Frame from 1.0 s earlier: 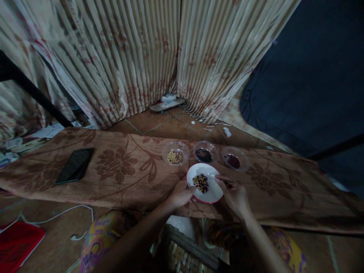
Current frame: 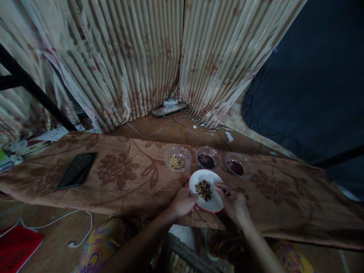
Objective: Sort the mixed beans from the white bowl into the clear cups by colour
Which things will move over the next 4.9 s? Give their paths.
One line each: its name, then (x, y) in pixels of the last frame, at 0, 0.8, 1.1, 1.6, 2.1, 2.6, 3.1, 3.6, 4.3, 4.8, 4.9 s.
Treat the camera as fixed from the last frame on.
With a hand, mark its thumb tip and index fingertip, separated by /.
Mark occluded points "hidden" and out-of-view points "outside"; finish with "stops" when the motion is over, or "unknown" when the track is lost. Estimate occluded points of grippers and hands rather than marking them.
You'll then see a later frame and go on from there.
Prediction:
metal tweezers: (219, 187) (220, 188) (219, 188) (221, 180) (220, 174) (218, 182) (215, 183) (219, 177) (227, 185) (223, 187) (224, 187)
right hand: (217, 188)/(214, 185) (217, 189)/(214, 186) (216, 189)/(214, 186) (221, 181)/(217, 178) (215, 173)/(212, 171) (215, 183)/(212, 181) (213, 184)/(211, 182) (214, 176)/(211, 175) (227, 184)/(224, 182) (222, 189)/(220, 187) (223, 189)/(220, 187)

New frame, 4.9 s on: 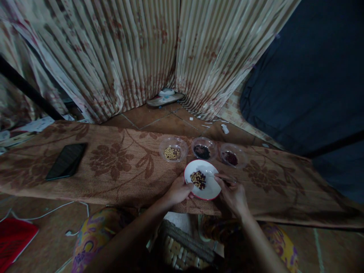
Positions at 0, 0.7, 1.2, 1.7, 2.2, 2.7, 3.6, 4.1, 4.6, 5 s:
metal tweezers: (218, 177) (217, 177) (228, 178) (254, 163) (219, 180) (218, 179) (235, 177) (243, 167) (225, 176) (216, 177)
right hand: (217, 178)/(215, 177) (216, 179)/(213, 178) (225, 176)/(222, 175) (250, 161)/(246, 161) (219, 181)/(215, 180) (217, 181)/(214, 179) (231, 175)/(227, 173) (240, 166)/(237, 165) (224, 176)/(221, 173) (213, 179)/(212, 176)

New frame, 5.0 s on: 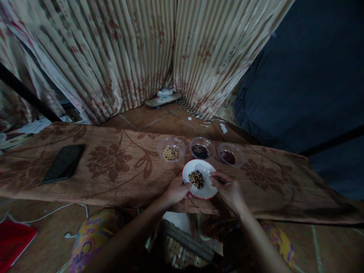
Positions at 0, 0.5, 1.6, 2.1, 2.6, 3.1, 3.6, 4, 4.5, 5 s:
metal tweezers: (214, 177) (213, 176) (213, 178) (218, 176) (252, 162) (217, 179) (217, 180) (217, 180) (231, 177) (248, 167)
right hand: (211, 178)/(210, 175) (210, 178)/(210, 176) (210, 179)/(207, 177) (215, 176)/(212, 175) (248, 159)/(247, 160) (216, 180)/(213, 179) (215, 180)/(213, 179) (215, 181)/(213, 180) (227, 176)/(225, 174) (245, 167)/(243, 165)

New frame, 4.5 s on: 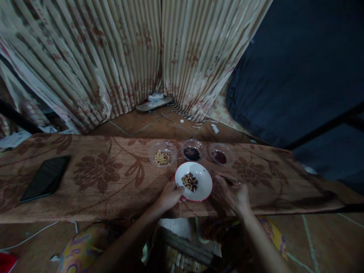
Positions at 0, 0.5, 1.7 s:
metal tweezers: (222, 177) (237, 166) (211, 182)
right hand: (218, 176)/(216, 174) (235, 166)/(233, 165) (209, 184)/(206, 182)

